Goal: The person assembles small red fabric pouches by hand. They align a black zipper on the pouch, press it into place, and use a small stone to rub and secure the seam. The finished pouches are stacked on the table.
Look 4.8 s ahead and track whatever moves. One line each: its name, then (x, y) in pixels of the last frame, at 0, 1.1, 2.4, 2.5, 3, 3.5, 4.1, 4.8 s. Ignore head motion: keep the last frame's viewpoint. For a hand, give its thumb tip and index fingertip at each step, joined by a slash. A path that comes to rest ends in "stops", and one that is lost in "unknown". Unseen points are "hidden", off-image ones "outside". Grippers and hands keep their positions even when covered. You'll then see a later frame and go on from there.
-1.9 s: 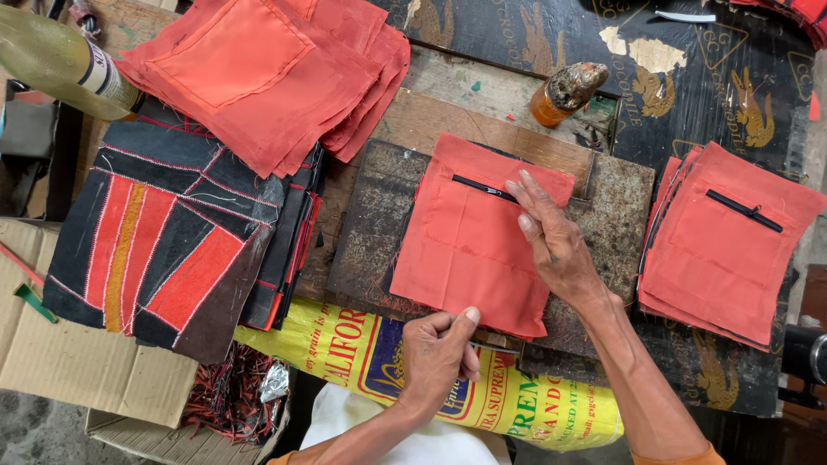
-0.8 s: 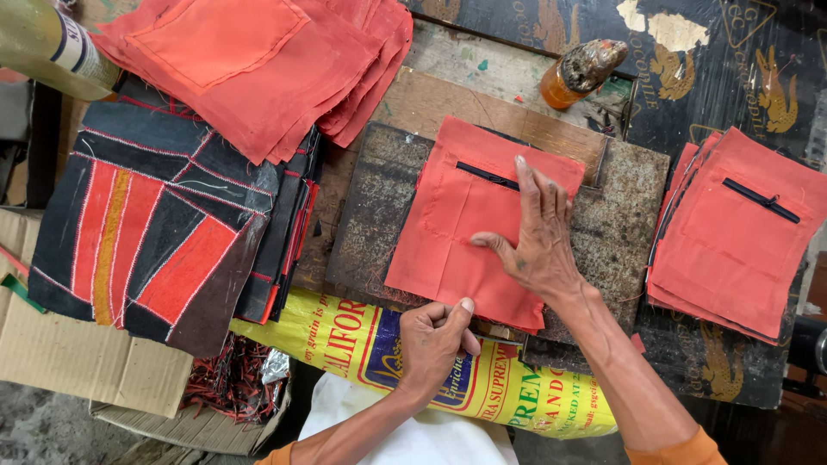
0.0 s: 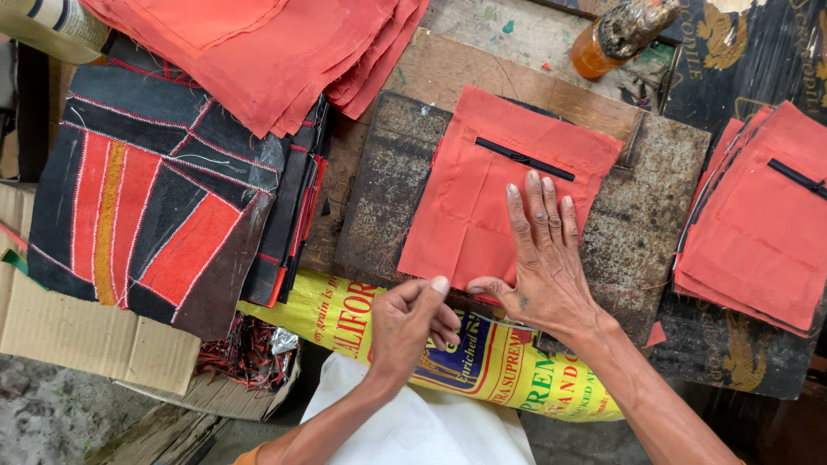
left hand: (438, 282)/(449, 305) (428, 255)/(411, 274) (417, 249)/(404, 273) (417, 251)/(403, 271) (412, 247)/(396, 267) (411, 246)/(395, 266) (411, 245)/(393, 266) (411, 249)/(401, 273)
right hand: (468, 290)/(518, 189) (470, 213)/(501, 164) (455, 188)/(486, 137) (454, 190)/(469, 138) (453, 190)/(463, 141) (446, 196)/(453, 145) (446, 197)/(451, 137) (428, 203)/(437, 149)

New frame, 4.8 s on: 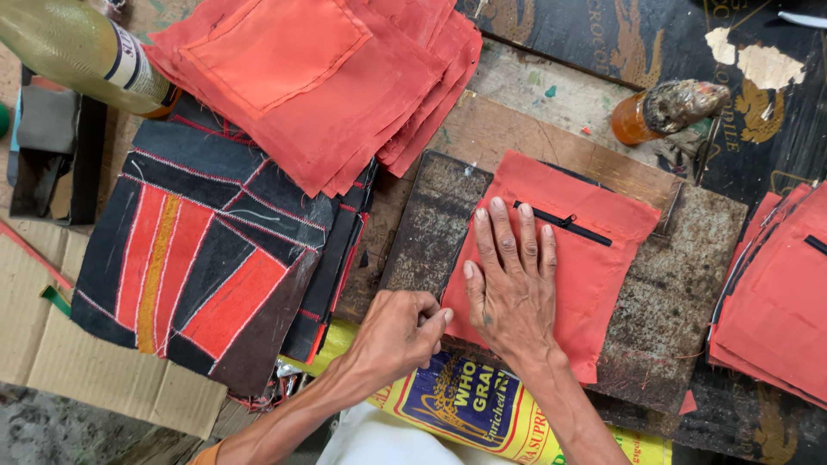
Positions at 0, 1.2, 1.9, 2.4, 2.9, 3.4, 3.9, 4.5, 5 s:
red fabric pouch with black zipper: (547, 265) (549, 264) (556, 265) (558, 274) (561, 276) (553, 276) (554, 274) (547, 268) (546, 272)
left hand: (451, 313)/(438, 334) (437, 321)/(425, 330) (407, 366)/(399, 365) (559, 285)/(569, 207) (555, 312)/(575, 237) (552, 335)/(564, 280) (582, 323)/(612, 282) (581, 324)/(611, 290) (574, 337)/(598, 299)
right hand: (469, 266)/(481, 214) (447, 279)/(481, 218) (390, 324)/(439, 263) (389, 366)/(404, 329) (420, 384)/(407, 354) (601, 394)/(611, 378) (614, 397)/(610, 386) (616, 383)/(629, 348) (588, 377)/(621, 347)

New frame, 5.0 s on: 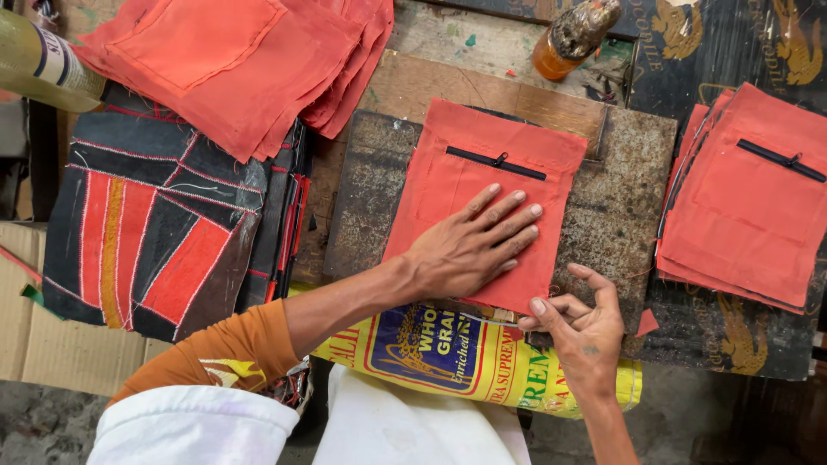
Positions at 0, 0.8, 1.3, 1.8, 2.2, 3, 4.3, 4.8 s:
red fabric pouch with black zipper: (486, 209) (476, 210) (445, 188) stops
left hand: (516, 265)/(535, 226) (433, 110)/(431, 78) (493, 236)/(507, 189) (494, 269)/(516, 208) (512, 259)/(519, 176) (515, 269)/(528, 200) (504, 297)/(508, 217) (643, 63)/outside
right hand: (538, 302)/(569, 271) (535, 295)/(567, 262) (513, 273)/(542, 235) (514, 274)/(544, 237) (514, 275)/(542, 238) (516, 274)/(541, 236) (512, 288)/(550, 211) (514, 287)/(550, 207)

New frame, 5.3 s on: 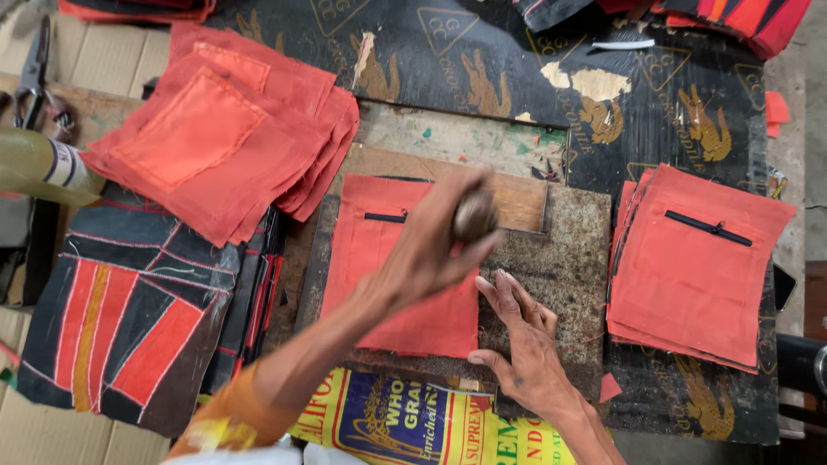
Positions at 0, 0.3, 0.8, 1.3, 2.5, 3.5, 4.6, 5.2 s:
red fabric pouch with black zipper: (401, 266) (401, 266) (401, 266) (401, 266) (401, 266) (427, 268) (455, 257) (450, 276)
mottled stone tool with orange base: (473, 217) (474, 296) (481, 333) (480, 286) (456, 317) (446, 322) (379, 311) (364, 335)
left hand: (499, 240)/(488, 177) (486, 322)/(488, 276) (491, 346)/(493, 308) (483, 343)/(477, 297) (447, 356)/(441, 314) (446, 352)/(437, 313) (400, 311)/(387, 271) (377, 350)/(362, 310)
right hand: (467, 358)/(502, 275) (501, 308)/(515, 244) (504, 281)/(491, 232) (495, 285)/(488, 232) (465, 291)/(480, 242) (481, 238)/(501, 174) (440, 280)/(453, 237) (445, 207)/(450, 179)

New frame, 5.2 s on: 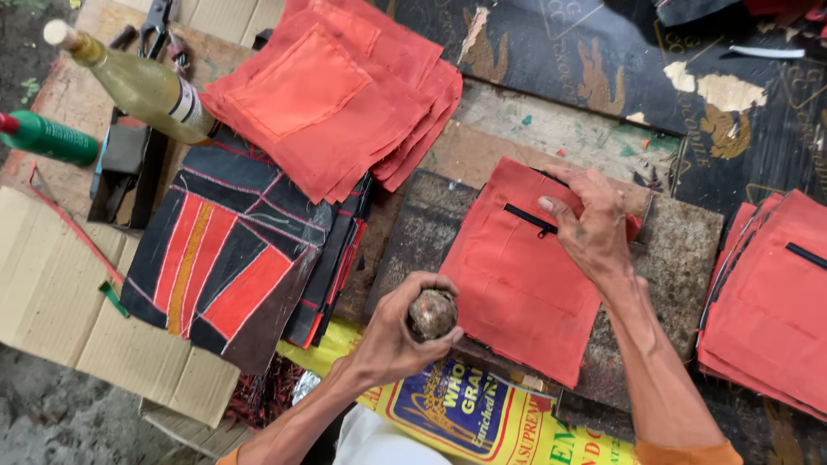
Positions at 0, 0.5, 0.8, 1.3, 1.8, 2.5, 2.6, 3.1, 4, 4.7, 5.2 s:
red fabric pouch with black zipper: (536, 271) (531, 280) (527, 278) (528, 284) (523, 286) (527, 283) (526, 282) (522, 282) (519, 317) stops
mottled stone tool with orange base: (432, 314) (451, 309) (423, 346) (436, 351) (433, 347) (430, 332) (456, 255) (467, 224) (438, 302) (537, 227) (534, 240)
left hand: (457, 332)/(449, 289) (472, 329)/(466, 288) (454, 353)/(453, 308) (455, 372)/(453, 328) (450, 372)/(447, 328) (450, 340)/(447, 298) (484, 271)/(472, 231) (492, 240)/(479, 201) (477, 291)/(464, 248) (542, 254)/(540, 206) (544, 261)/(546, 214)
right hand: (543, 199)/(554, 169) (538, 213)/(534, 181) (533, 211)/(529, 180) (538, 221)/(533, 187) (539, 220)/(544, 174) (492, 263)/(508, 221) (494, 264)/(512, 219) (528, 224)/(543, 186) (493, 286)/(508, 244) (519, 298)/(552, 264) (530, 300)/(575, 271)

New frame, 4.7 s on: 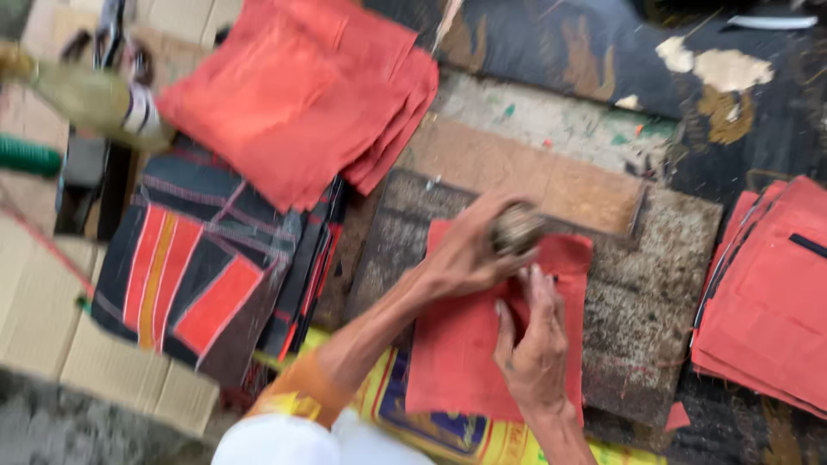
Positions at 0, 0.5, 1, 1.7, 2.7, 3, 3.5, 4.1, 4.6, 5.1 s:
mottled stone tool with orange base: (516, 230) (512, 244) (527, 245) (512, 315) (531, 252) (528, 250) (607, 252) (470, 231) (620, 290) (626, 248)
left hand: (522, 259)/(518, 208) (524, 266)/(524, 216) (540, 271)/(543, 223) (526, 341)/(538, 296) (522, 292)/(516, 190) (490, 308)/(482, 274) (492, 329)/(499, 310) (484, 346)/(496, 325) (512, 349)/(523, 310) (514, 356)/(529, 311)
right hand: (501, 303)/(534, 267) (513, 304)/(559, 274) (596, 245)/(626, 214) (597, 249)/(618, 213) (501, 276)/(574, 210) (509, 270)/(550, 220) (547, 252)/(601, 212) (456, 258)/(480, 215) (585, 292)/(643, 258) (594, 271)/(650, 242)

